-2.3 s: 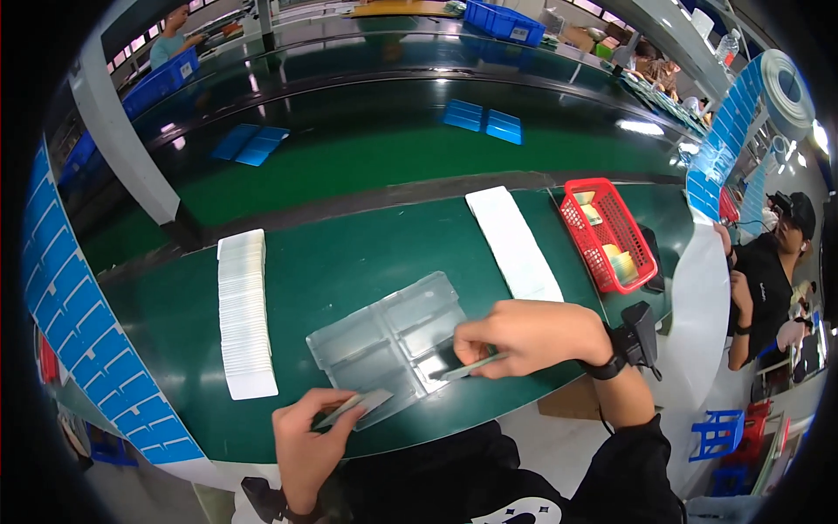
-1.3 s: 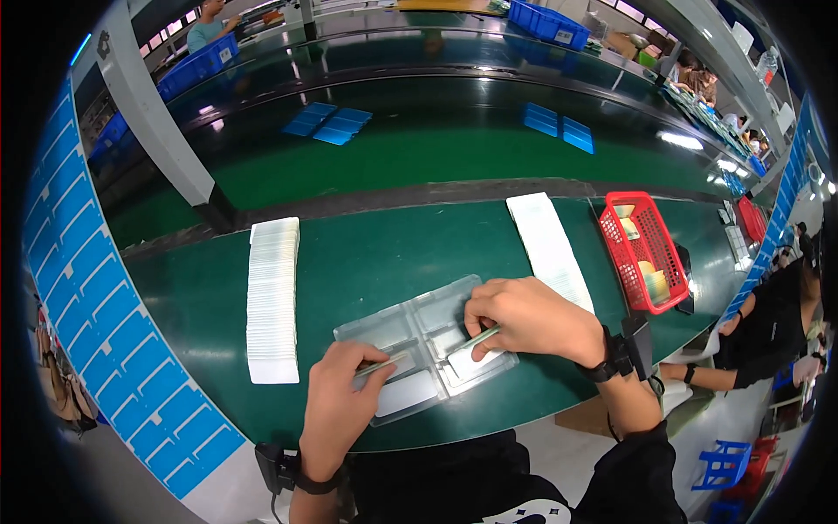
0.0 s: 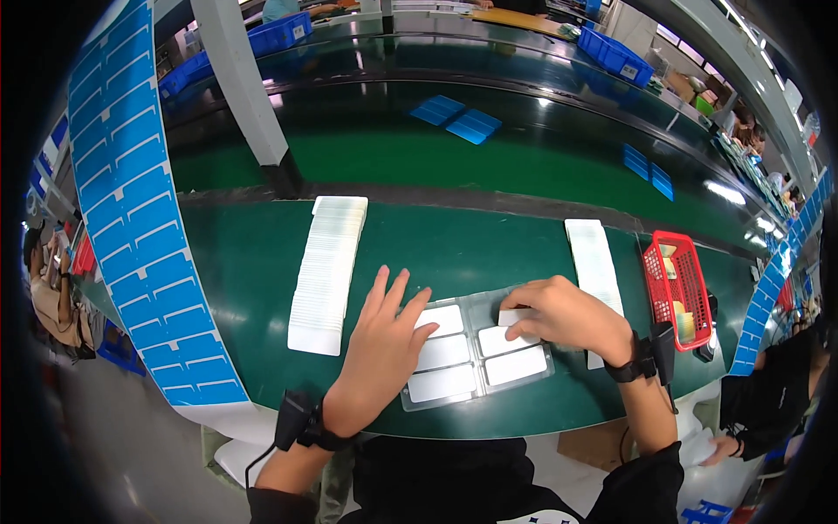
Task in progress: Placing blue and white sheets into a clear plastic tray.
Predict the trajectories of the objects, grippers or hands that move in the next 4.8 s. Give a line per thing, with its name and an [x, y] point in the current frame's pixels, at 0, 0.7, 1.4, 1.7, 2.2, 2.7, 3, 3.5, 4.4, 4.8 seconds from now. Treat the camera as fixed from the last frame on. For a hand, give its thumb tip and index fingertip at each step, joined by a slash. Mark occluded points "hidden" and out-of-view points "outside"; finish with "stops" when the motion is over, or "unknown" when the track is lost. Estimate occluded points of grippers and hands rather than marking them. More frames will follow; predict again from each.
long backing strip of blue film sheets: [138, 236] [138, 236] [175, 247] [170, 246] [150, 252] [147, 219] stops
blue film sheet: hidden [195, 365] [231, 343] [226, 344] [110, 383] [271, 444] [440, 360] [649, 298] [461, 342] [465, 341]
left hand: [429, 330]/[428, 295] [237, 392]/[225, 372] [282, 374]/[273, 360] [262, 378]/[256, 364] [76, 412]/[74, 401] [311, 498]/[266, 456] [422, 483]/[409, 442] [481, 417]/[459, 368] [412, 388]/[406, 351] [416, 390]/[402, 341]
right hand: [513, 338]/[508, 314] [489, 325]/[495, 282] [325, 436]/[299, 413] [325, 428]/[290, 404] [325, 432]/[291, 405] [328, 465]/[301, 416] [545, 408]/[480, 356] [719, 373]/[709, 307] [541, 335]/[495, 320] [551, 339]/[500, 322]

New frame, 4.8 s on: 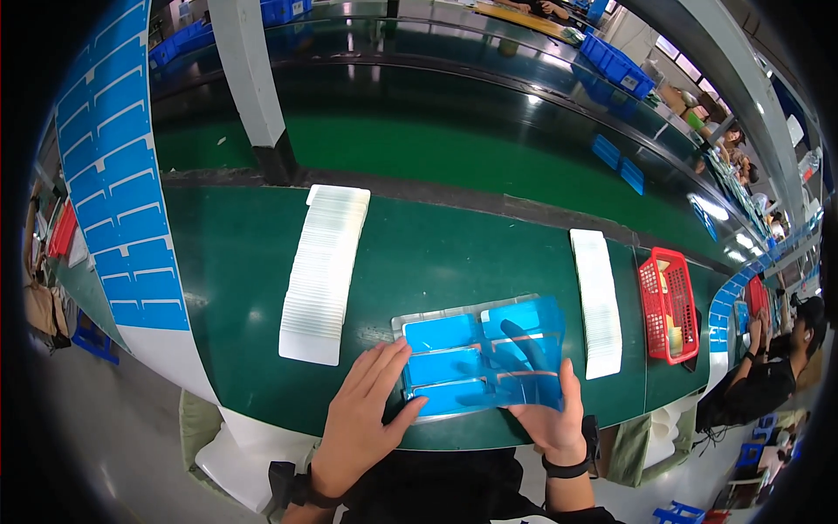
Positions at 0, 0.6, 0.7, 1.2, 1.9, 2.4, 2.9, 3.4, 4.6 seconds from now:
blue film sheet: [482, 358] [484, 354] [484, 352] [458, 354] [455, 352] [477, 349] [525, 309] [481, 349] [473, 367]
right hand: [565, 356]/[508, 333] [606, 339]/[529, 313] [638, 325]/[566, 295] [555, 376]/[555, 362] [557, 364]/[556, 353] [547, 325]/[543, 311] [577, 337]/[575, 325] [557, 361]/[551, 342] [552, 350]/[565, 357]

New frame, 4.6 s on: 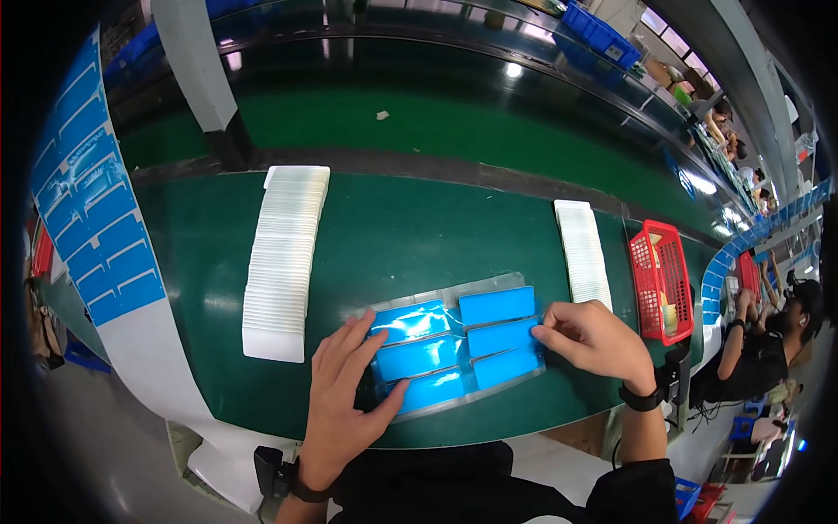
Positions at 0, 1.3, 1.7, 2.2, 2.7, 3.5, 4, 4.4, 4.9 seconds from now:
blue film sheet: [456, 348] [512, 119] stops
small bunch of white cards: hidden hidden hidden [264, 364] [292, 392] [413, 396] [401, 365] [407, 351] [411, 337]
small bunch of white cards: hidden hidden hidden [601, 346] [593, 348] [509, 368] [515, 347] [499, 336] [500, 334]
left hand: [397, 387]/[384, 335] [285, 370]/[288, 352] [272, 359]/[282, 337] [262, 375]/[254, 338] [299, 382]/[290, 362] [394, 399]/[419, 382] [401, 381]/[405, 361] [405, 353]/[402, 344] [407, 336]/[404, 318]
right hand: [537, 333]/[552, 341] [609, 344]/[613, 317] [565, 421]/[570, 410] [612, 356]/[617, 341] [595, 361]/[601, 335] [513, 377]/[508, 350] [511, 362]/[506, 332] [504, 337]/[503, 323] [487, 328]/[509, 306]

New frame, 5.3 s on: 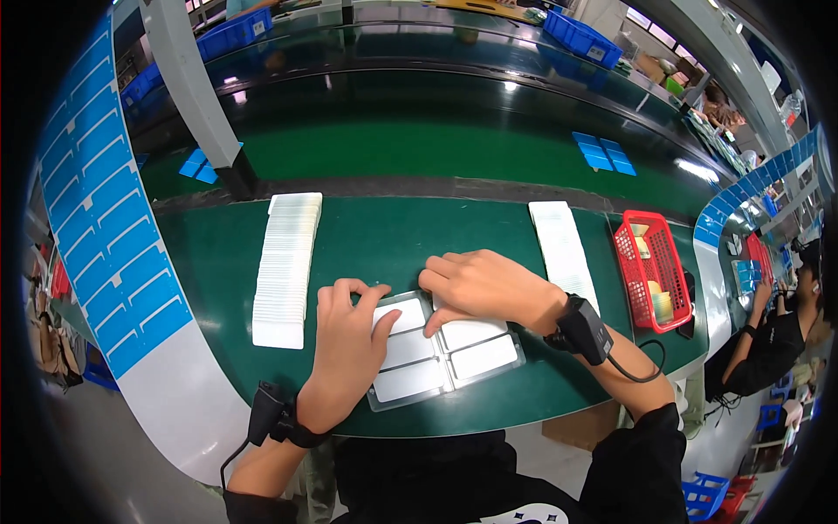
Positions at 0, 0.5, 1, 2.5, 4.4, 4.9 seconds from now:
long backing strip of blue film sheets: [98, 242] [98, 242] [98, 242] [154, 287] [122, 221] [122, 221]
blue film sheet: hidden hidden [146, 332] [230, 398] [329, 382] [419, 336]
left hand: [391, 316]/[386, 293] [425, 378]/[408, 332] [282, 358]/[266, 327] [302, 435]/[299, 437] [354, 474]/[335, 440] [365, 387]/[353, 343]
right hand: [428, 330]/[442, 288] [459, 303]/[455, 270] [458, 323]/[443, 300] [296, 462]/[289, 440] [402, 353]/[364, 353] [517, 298]/[465, 292]

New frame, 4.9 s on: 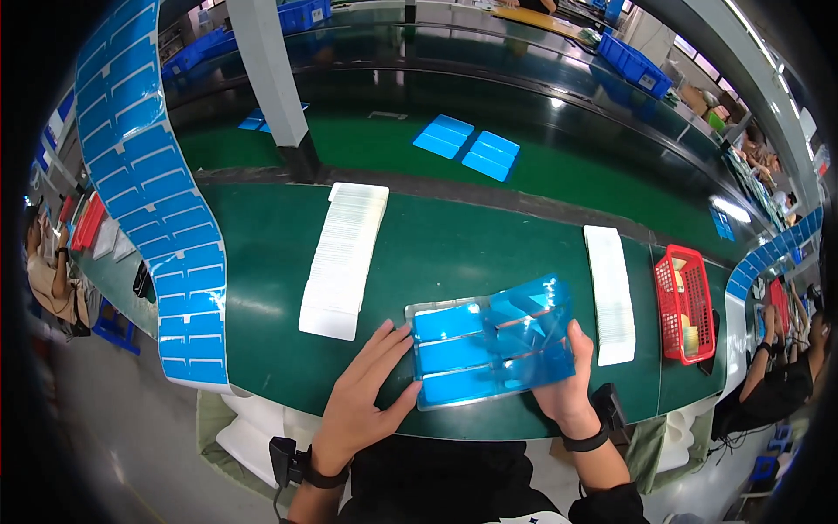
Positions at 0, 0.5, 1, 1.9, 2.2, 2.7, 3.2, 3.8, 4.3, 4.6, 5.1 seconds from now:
blue film sheet: [492, 345] [495, 345] [497, 344] [489, 349] [488, 347] [491, 349] [493, 358] [493, 370] stops
left hand: [413, 387]/[409, 342] [419, 393]/[417, 341] [420, 400]/[415, 340] [414, 396]/[415, 343] [411, 398]/[412, 347] [411, 397]/[412, 346] [415, 401]/[421, 349] [440, 395]/[448, 368] [438, 392]/[444, 367] [468, 392]/[474, 366] [448, 412]/[436, 346]
right hand: [575, 317]/[524, 305] [575, 324]/[520, 307] [582, 327]/[528, 309] [582, 340]/[593, 301] [563, 371]/[563, 341] [559, 318]/[558, 292] [559, 332]/[557, 312] [550, 386]/[548, 366] [552, 387]/[548, 363] [521, 387]/[517, 360] [553, 363]/[566, 365]

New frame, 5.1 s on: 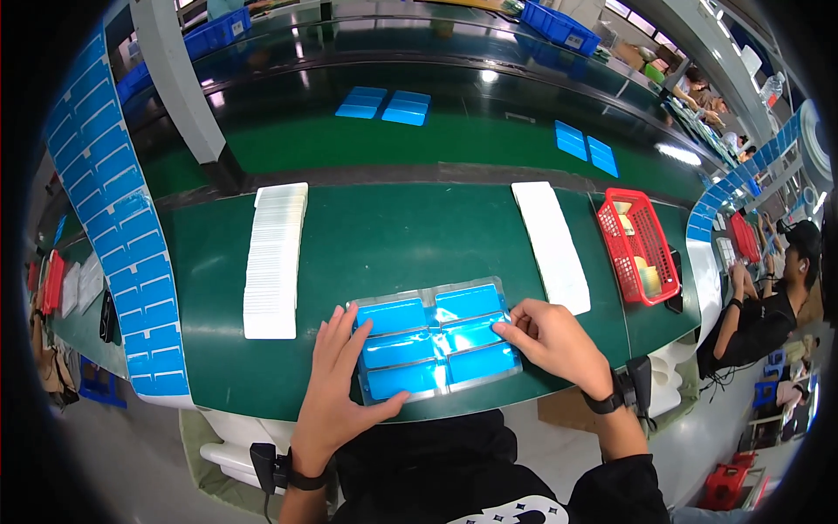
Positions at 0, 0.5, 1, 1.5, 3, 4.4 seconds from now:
blue film sheet: [436, 342] [445, 337] [404, 224] [435, 105] stops
small bunch of white cards: hidden hidden hidden hidden [275, 340] [312, 378]
left hand: [401, 394]/[372, 327] [409, 399]/[373, 320] [413, 397]/[349, 307] [405, 391]/[370, 323] [268, 351]/[272, 325] [309, 367]/[313, 340]
right hand: [500, 325]/[516, 326] [502, 315]/[534, 325] [425, 165]/[473, 188] [407, 87]/[438, 91] [550, 375]/[548, 362] [572, 330]/[580, 312]

